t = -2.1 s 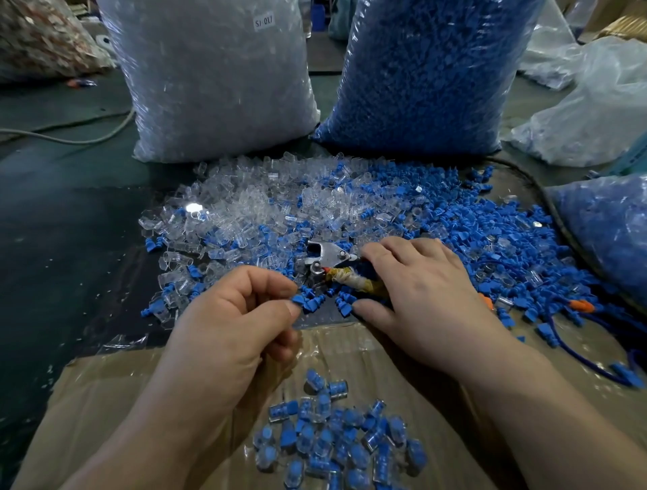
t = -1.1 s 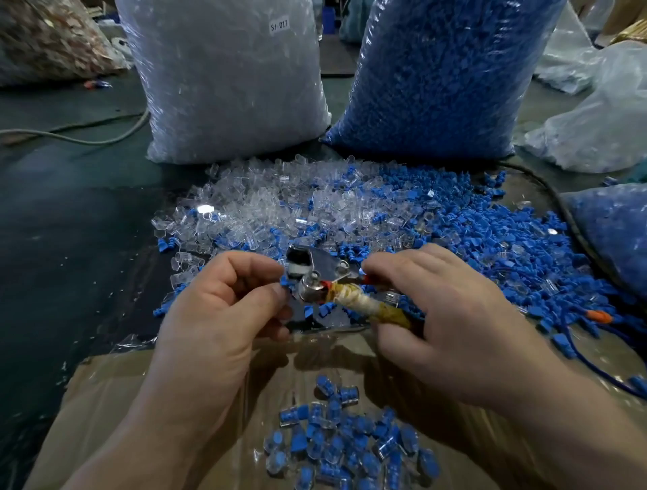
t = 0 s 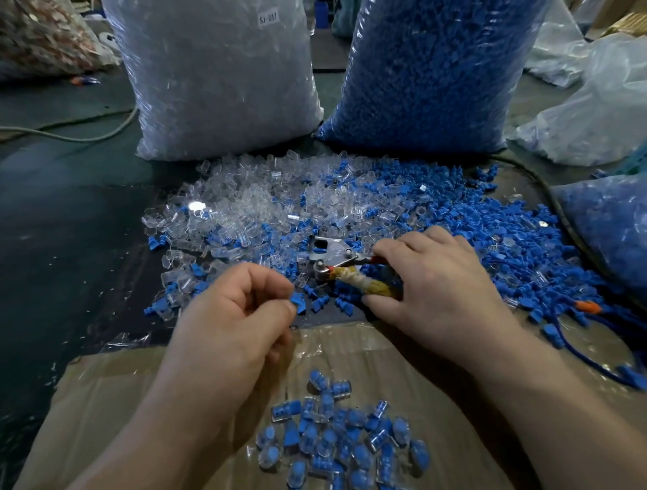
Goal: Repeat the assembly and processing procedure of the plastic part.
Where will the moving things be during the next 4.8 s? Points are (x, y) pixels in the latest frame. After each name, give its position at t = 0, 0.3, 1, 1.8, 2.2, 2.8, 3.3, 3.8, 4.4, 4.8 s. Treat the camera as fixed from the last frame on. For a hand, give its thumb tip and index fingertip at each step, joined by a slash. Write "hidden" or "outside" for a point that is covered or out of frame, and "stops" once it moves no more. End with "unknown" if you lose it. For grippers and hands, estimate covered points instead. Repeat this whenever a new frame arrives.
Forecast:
pliers with red and yellow handles: (356, 273) (350, 270) (364, 257) stops
blue and clear plastic part: (298, 302) (307, 301) (315, 308) (316, 369) stops
blue and clear plastic part: hidden hidden hidden hidden hidden (315, 313) (300, 298) (306, 295) (312, 292) (301, 296)
left hand: (286, 307)/(296, 292) (309, 302)/(315, 281) (317, 277)/(307, 316) (321, 323)/(307, 306) (319, 321)/(311, 301) (322, 323)/(319, 311) (306, 308)/(304, 260) (322, 313)/(310, 287) (316, 316)/(313, 304) (302, 312)/(298, 307)
right hand: (355, 296)/(366, 245) (338, 293)/(344, 273) (315, 304)/(330, 328) (300, 319)/(339, 287) (306, 310)/(320, 301) (310, 311)/(325, 305) (329, 278)/(325, 286) (315, 301)/(306, 291) (326, 293)/(315, 288) (320, 294)/(310, 288)

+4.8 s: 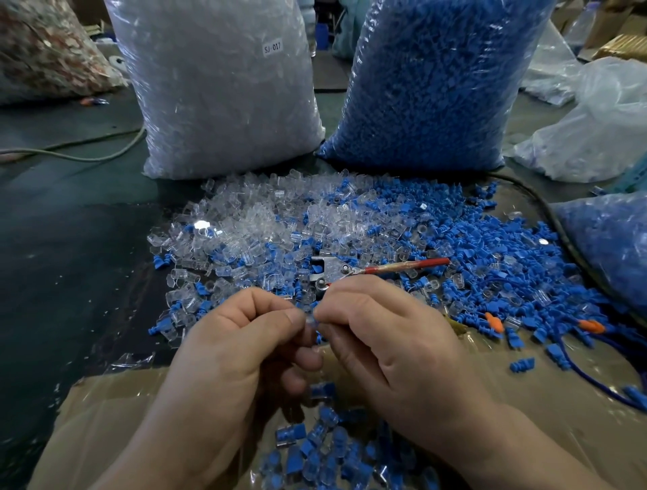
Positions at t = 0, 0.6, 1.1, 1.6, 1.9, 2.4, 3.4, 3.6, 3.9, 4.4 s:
pliers with red and yellow handles: (364, 271) (364, 271) (358, 284) (347, 303) (351, 303) (349, 308) (352, 312) stops
blue and clear plastic part: (309, 318) (308, 317) (298, 309) (281, 291) (282, 289) (283, 289) (286, 288) (286, 288) (294, 297) (294, 295)
left hand: (311, 335)/(306, 329) (304, 327)/(306, 314) (294, 320)/(295, 310) (270, 308)/(279, 290) (274, 301)/(275, 285) (273, 304)/(274, 289) (273, 304)/(274, 289) (277, 307)/(278, 291) (284, 318)/(285, 301) (294, 305)/(284, 292)
right hand: (328, 316)/(317, 310) (356, 307)/(363, 231) (363, 299)/(372, 261) (361, 337)/(344, 277) (367, 336)/(346, 279) (366, 341)/(346, 283) (366, 344)/(340, 281) (363, 347)/(339, 281) (364, 349)/(344, 282) (356, 345)/(345, 298)

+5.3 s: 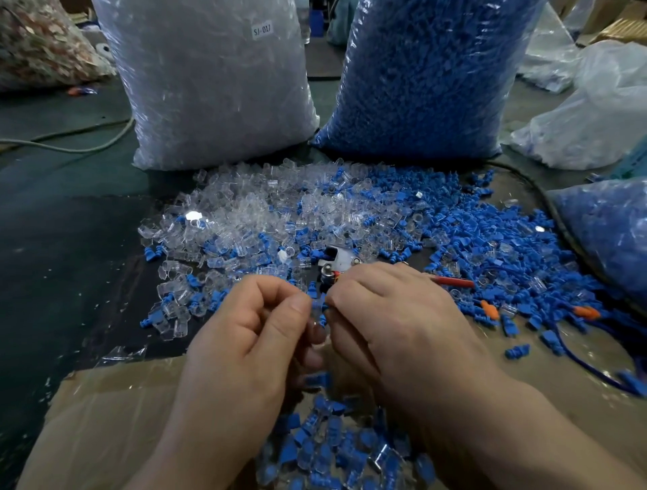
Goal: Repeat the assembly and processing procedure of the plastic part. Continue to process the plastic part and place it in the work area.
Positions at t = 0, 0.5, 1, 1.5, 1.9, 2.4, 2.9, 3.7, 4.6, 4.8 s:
blue and clear plastic part: (318, 305) (318, 335) (292, 379) stops
clear plastic shell: hidden hidden hidden (282, 313) (273, 311) (272, 300) (287, 290) (300, 295) (311, 314) (302, 311)
small blue plastic insert: hidden hidden hidden hidden (324, 312) (341, 301) (362, 289) (334, 293) (316, 315) (304, 309)
left hand: (298, 306)/(311, 305) (311, 338)/(314, 323) (294, 324)/(287, 306) (296, 327)/(301, 293) (294, 325)/(295, 292) (273, 304)/(276, 279) (279, 318)/(287, 289) (291, 310)/(293, 285) (319, 323)/(311, 304) (300, 317)/(300, 293)
right hand: (325, 307)/(335, 317) (338, 331)/(364, 366) (288, 344)/(311, 283) (292, 325)/(312, 306) (333, 316)/(321, 304) (341, 320)/(329, 309) (358, 278)/(334, 267) (335, 290)/(313, 281) (327, 318)/(316, 297) (353, 302)/(371, 233)

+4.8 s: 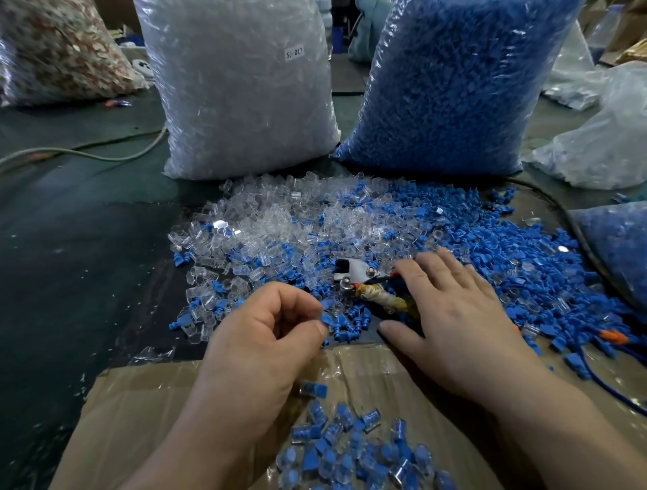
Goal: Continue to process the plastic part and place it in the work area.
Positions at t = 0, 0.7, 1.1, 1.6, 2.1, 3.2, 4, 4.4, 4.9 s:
pliers with red and yellow handles: (379, 289) (381, 283) (370, 306) (370, 315) (372, 315) (401, 287) stops
clear plastic shell: (325, 321) (302, 298) (310, 296) (311, 300) (310, 300) hidden (357, 333) (329, 370) (330, 385)
small blue plastic insert: (327, 319) (305, 294) (311, 297) (311, 298) (311, 298) hidden (364, 338) (330, 370) (339, 389)
left hand: (323, 327)/(324, 303) (297, 304)/(298, 288) (301, 312)/(307, 292) (306, 317)/(311, 293) (308, 320)/(309, 291) (334, 322)/(340, 306) (356, 334)/(357, 327) (335, 354)/(329, 359) (334, 339)/(321, 297)
right hand: (373, 314)/(392, 247) (385, 316)/(376, 263) (385, 341)/(365, 287) (385, 348)/(360, 287) (379, 344)/(359, 301) (347, 334)/(352, 323) (357, 330)/(369, 367) (347, 356)/(372, 345) (320, 332)/(347, 325)

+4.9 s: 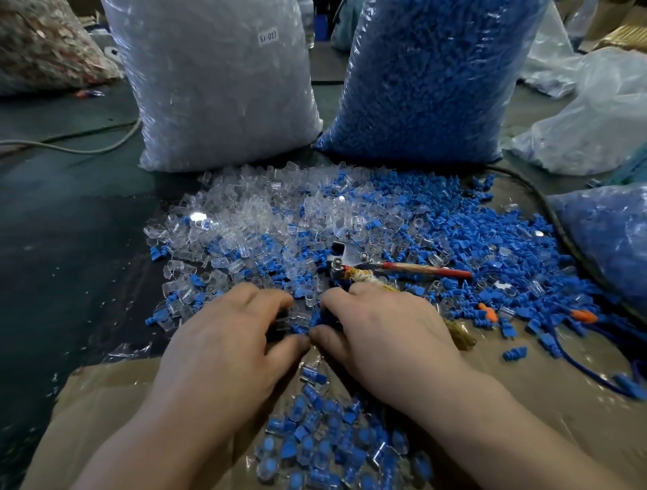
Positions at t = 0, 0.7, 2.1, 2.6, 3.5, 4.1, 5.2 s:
pliers with red and yellow handles: (382, 274) (382, 274) (372, 278) (341, 304) (350, 310) (342, 271) (373, 281)
blue and clear plastic part: hidden (294, 294) (290, 302) (277, 292) (285, 293) (308, 313) (330, 379)
left hand: (314, 328)/(302, 287) (288, 308)/(295, 288) (284, 318)/(282, 303) (281, 303)/(278, 292) (282, 305)/(285, 293) (306, 317)/(309, 296) (331, 380)/(328, 355)
right hand: (301, 322)/(328, 314) (325, 316)/(323, 310) (359, 303)/(376, 245) (356, 331)/(343, 277) (345, 339)/(338, 298) (321, 316)/(331, 300) (327, 359)/(338, 360)

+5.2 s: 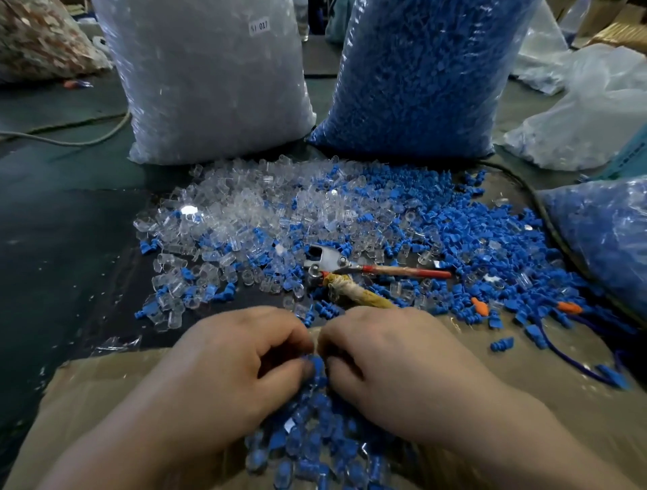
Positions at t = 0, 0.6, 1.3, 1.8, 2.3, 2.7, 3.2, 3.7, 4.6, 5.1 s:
blue and clear plastic part: (316, 368) (294, 381) stops
blue and clear plastic part: hidden hidden hidden hidden (295, 306) (294, 310) (286, 295) (296, 299) (290, 303) (277, 294)
left hand: (319, 370)/(317, 346) (299, 317)/(305, 275) (292, 312)/(274, 301) (281, 297)/(280, 283) (289, 324)/(297, 311) (283, 312)/(291, 305) (280, 309)/(283, 303) (282, 305)/(290, 289) (288, 311)/(286, 294) (275, 305)/(277, 298)
right hand: (315, 349)/(327, 350) (285, 325)/(296, 290) (314, 305)/(315, 306) (292, 324)/(292, 312) (289, 329)/(297, 326) (316, 297)/(304, 283) (318, 302)/(315, 293) (303, 297)/(312, 303) (325, 312)/(325, 254) (361, 289)/(364, 250)

